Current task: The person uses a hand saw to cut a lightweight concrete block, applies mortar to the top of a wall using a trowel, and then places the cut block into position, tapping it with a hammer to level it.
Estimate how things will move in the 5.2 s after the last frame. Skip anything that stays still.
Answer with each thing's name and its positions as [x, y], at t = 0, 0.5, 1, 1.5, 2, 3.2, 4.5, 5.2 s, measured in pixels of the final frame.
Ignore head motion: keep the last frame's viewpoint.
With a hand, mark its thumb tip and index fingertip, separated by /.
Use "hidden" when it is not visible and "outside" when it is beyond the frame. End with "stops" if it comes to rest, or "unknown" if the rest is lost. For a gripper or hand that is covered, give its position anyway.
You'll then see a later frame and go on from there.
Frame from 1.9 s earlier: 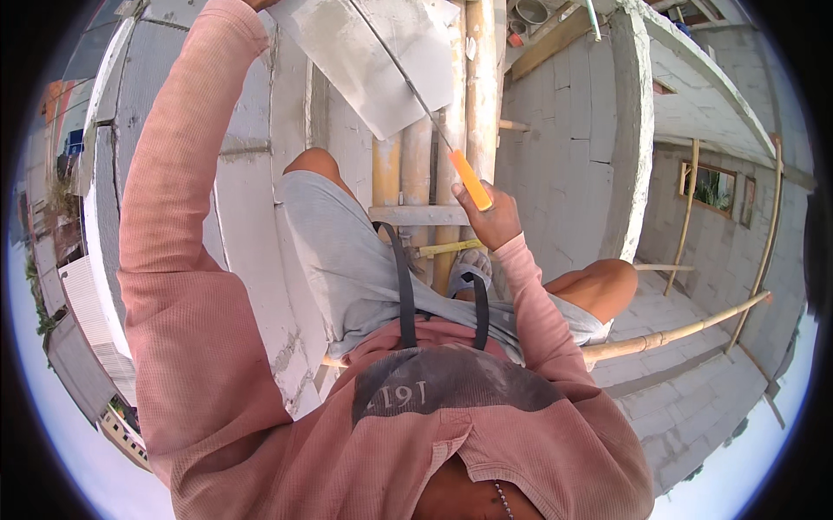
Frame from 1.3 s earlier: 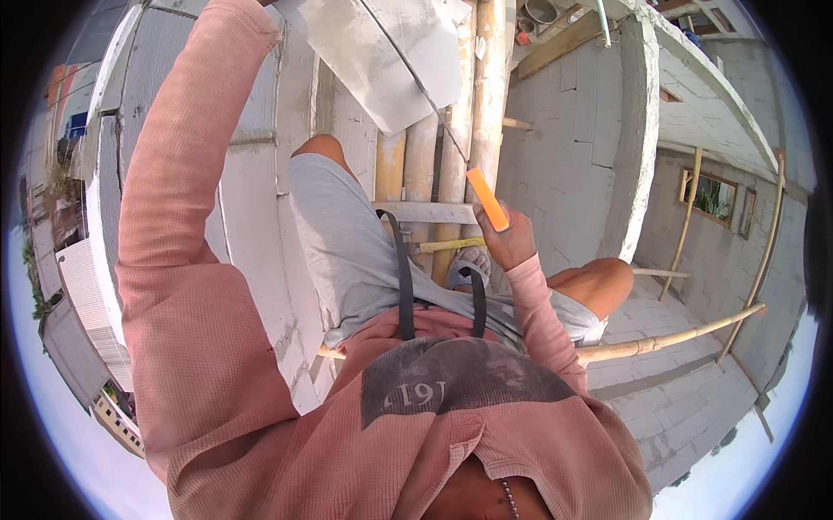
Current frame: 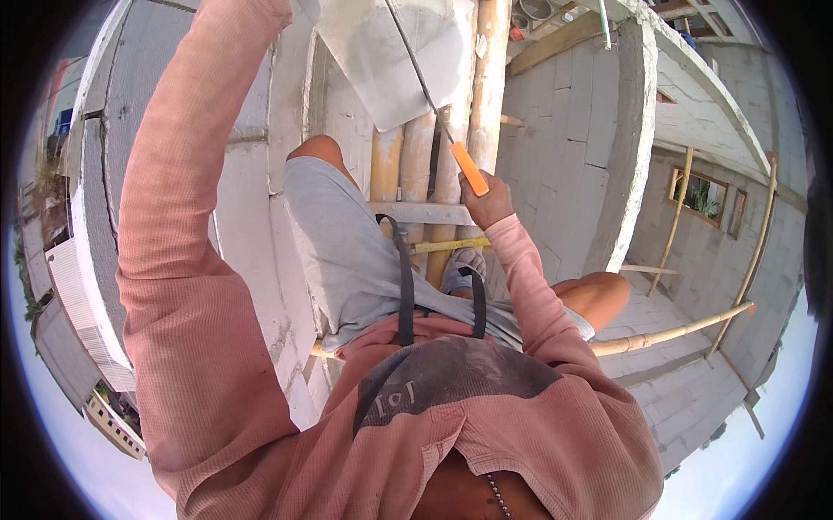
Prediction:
hand saw with orange handle: [428, 99] [430, 101] [432, 112] [437, 124] [440, 139] [494, 73] [445, 51] [445, 51]
long white concrete block: [368, 60] [370, 63] [360, 62] [360, 61] [342, 57] [425, 65] [327, 110] [318, 110]
white concrete block offcut: [440, 45] [440, 45] [440, 45] [440, 45] [440, 45] hidden [465, 115] [439, 102]
left hand: outside outside outside outside outside [393, 82]/outside [327, 98]/[282, 15] [312, 114]/[259, 70]
right hand: [461, 177]/[469, 184] [467, 174]/[473, 179] [468, 196]/[472, 200] [478, 214]/[480, 212] [487, 229]/[487, 227] [542, 142]/[543, 129] [514, 184]/[523, 141] [457, 155]/[490, 132]

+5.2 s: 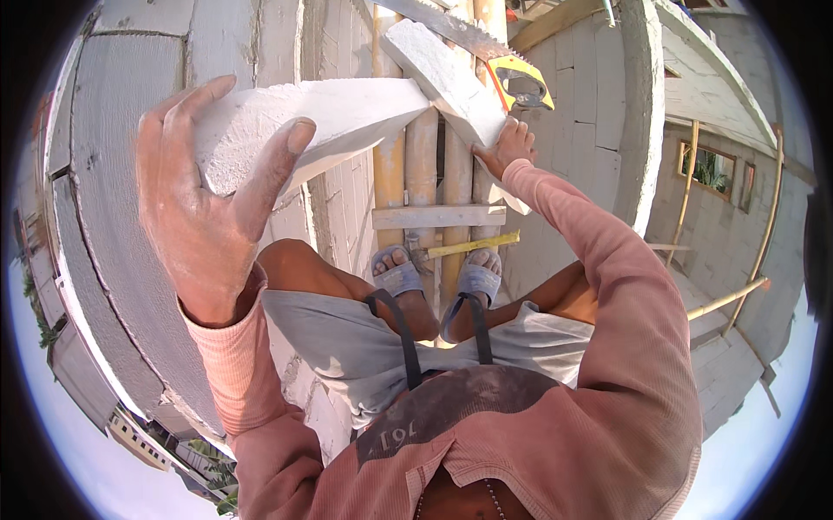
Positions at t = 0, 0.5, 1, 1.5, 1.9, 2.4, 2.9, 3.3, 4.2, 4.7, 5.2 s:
long white concrete block: [312, 127] [319, 165] [343, 134] [363, 170] [384, 173] [386, 158] [378, 157] [370, 159] [404, 135] [382, 164] [353, 297]
left hand: [305, 133]/[232, 86] [340, 267]/[308, 194] [389, 246]/[343, 147] [327, 140]/[350, 164] [373, 130]/[394, 165] [365, 120]/[393, 142] [352, 121]/[380, 140] [346, 123]/[375, 144] [372, 100]/[403, 123] [353, 127]/[385, 147] [314, 270]/[357, 265]
right hand: [476, 151]/[510, 123] [482, 183]/[518, 152] [384, 116]/[372, 157] [361, 164]/[380, 186] [465, 29]/[489, 58] outside outside outside outside outside outside

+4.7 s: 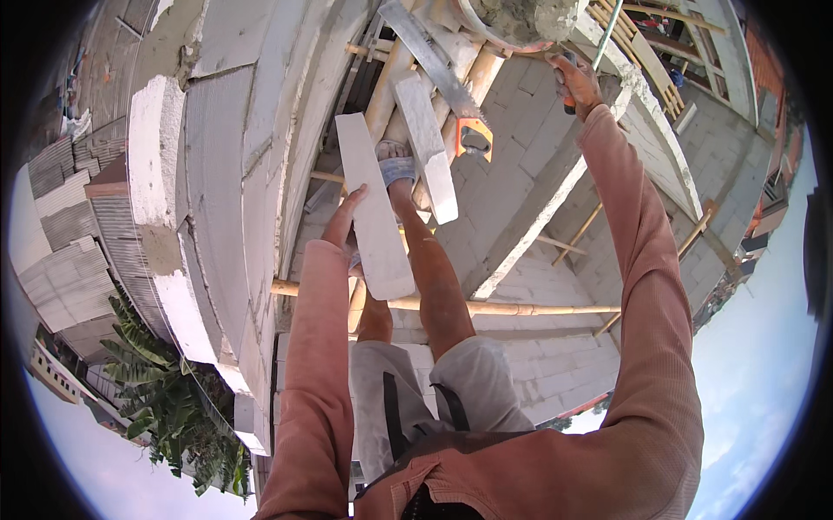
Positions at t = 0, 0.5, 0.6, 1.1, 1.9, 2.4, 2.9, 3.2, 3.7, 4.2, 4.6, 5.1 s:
long white concrete block: [375, 208] [346, 278] [341, 304] [343, 375] [358, 386] [357, 391] [360, 391] [357, 386] [335, 356] [337, 331] [337, 337] [329, 372]
trowel with orange handle: [560, 39] [466, 124] [409, 193] [264, 369] [257, 356] [279, 364] [289, 372] [326, 307] [561, 13] [522, 10] [545, 25] [327, 348]
left hand: [365, 184]/[375, 191] [329, 263]/[347, 257] [324, 290]/[343, 283] [328, 378]/[341, 366] [347, 392]/[356, 380] [346, 398]/[357, 384] [348, 395]/[358, 383] [343, 392]/[354, 381] [317, 365]/[335, 353] [318, 341]/[340, 331] [317, 347]/[337, 336] [317, 373]/[337, 363]
right hand: [549, 56]/[552, 64] [506, 145]/[522, 158] [474, 198]/[488, 199] [321, 351]/[305, 334] [299, 347]/[287, 341] [317, 352]/[312, 350] [325, 350]/[313, 349] [386, 306]/[379, 285] [564, 35]/[582, 36] [521, 18]/[542, 23] [561, 45]/[560, 64] [398, 346]/[407, 334]

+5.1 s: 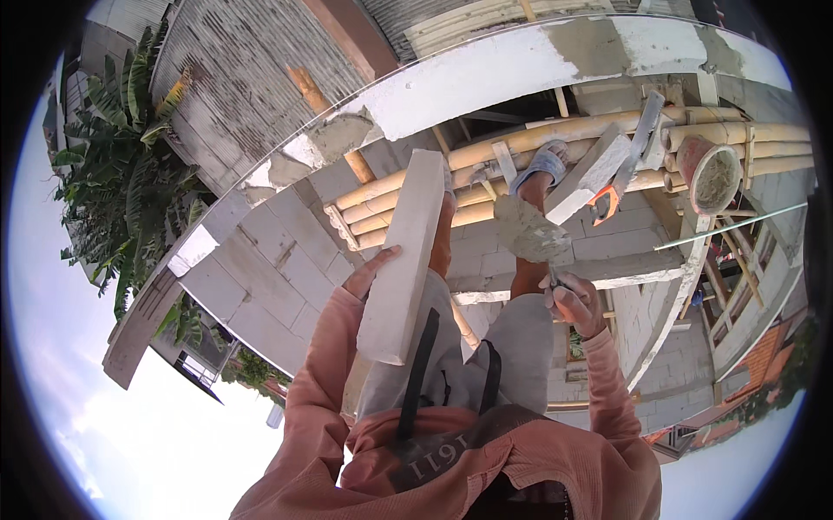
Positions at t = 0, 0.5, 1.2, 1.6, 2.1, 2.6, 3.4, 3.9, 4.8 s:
long white concrete block: [404, 256] [363, 284] [360, 297] [371, 287] [465, 243] [517, 221] [546, 196] [529, 195] [362, 304]
trowel with orange handle: [536, 244] [368, 175] [332, 201] [485, 226] [725, 226] [712, 186] [708, 230] [666, 233] [282, 217]
left hand: [400, 247]/[410, 254] [350, 280]/[364, 278] [346, 289]/[363, 287] [352, 278]/[371, 276] [446, 230]/[461, 236] [509, 194]/[523, 210] [542, 170]/[553, 181] [516, 235]/[500, 175] [379, 340]/[356, 319]
right hand: [560, 289]/[548, 285] [402, 203]/[403, 186] [375, 220]/[368, 209] [496, 267]/[510, 253] [711, 233]/[714, 240] [705, 186]/[711, 181] [696, 251]/[688, 243] [651, 277]/[640, 260] [294, 253]/[296, 237]

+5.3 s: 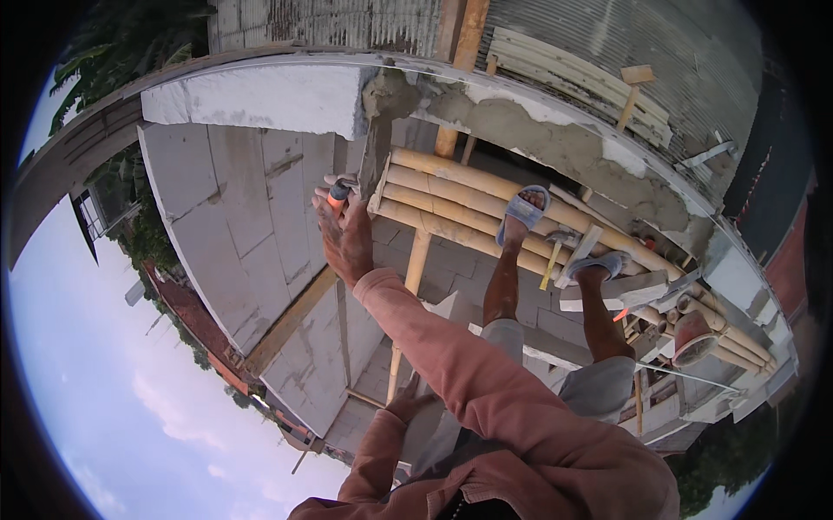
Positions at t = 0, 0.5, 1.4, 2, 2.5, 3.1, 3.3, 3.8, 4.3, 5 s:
long white concrete block: [442, 325] [433, 332] [528, 315] [628, 369] [765, 309] [562, 227] [571, 211] [565, 185] [561, 171] [576, 165]
trowel with orange handle: [371, 156] [344, 226] [695, 358] stops
left hand: [436, 399]/[412, 367] [414, 368]/[388, 339] [525, 349]/[509, 285] [564, 428]/[601, 375] [646, 476]/[657, 314] [452, 208]/[488, 171] [447, 184]/[484, 154] [451, 157]/[480, 137] [478, 128]/[499, 122] [486, 111]/[499, 101]
right hand: [317, 203]/[332, 184] [301, 292]/[319, 267] [687, 360]/[681, 358] [626, 391]/[592, 372] [679, 411]/[727, 359] [582, 263]/[580, 203] [573, 246]/[574, 180] [574, 207]/[565, 139] [571, 199]/[564, 132] [580, 187]/[574, 122]

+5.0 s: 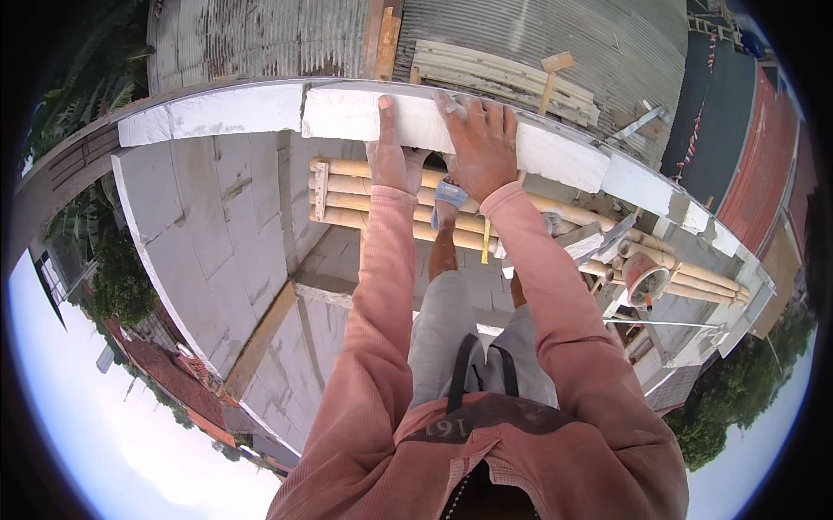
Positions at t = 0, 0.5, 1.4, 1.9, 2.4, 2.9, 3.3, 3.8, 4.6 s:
long white concrete block: [449, 127] [451, 131] [380, 74] [417, 116] [447, 133] [453, 132] stops
hammer with yellow handle: [487, 239] [487, 239] [473, 229] [482, 228] [528, 281] [560, 226] [546, 215] [524, 168] [520, 170]
left hand: [377, 105]/[391, 99] [368, 104]/[379, 101] [378, 86]/[365, 92] [389, 101]/[389, 97] [333, 110]/[358, 104] [346, 105]/[364, 103] [354, 116]/[377, 103] [351, 127]/[371, 115] [375, 103]/[391, 103]
right hand: [458, 142]/[438, 98] [521, 282]/[523, 276] [466, 231]/[474, 229] [479, 235]/[476, 240] [538, 293]/[543, 285] [557, 247]/[564, 231] [559, 250]/[567, 229] [529, 199]/[541, 179] [525, 199]/[539, 186]

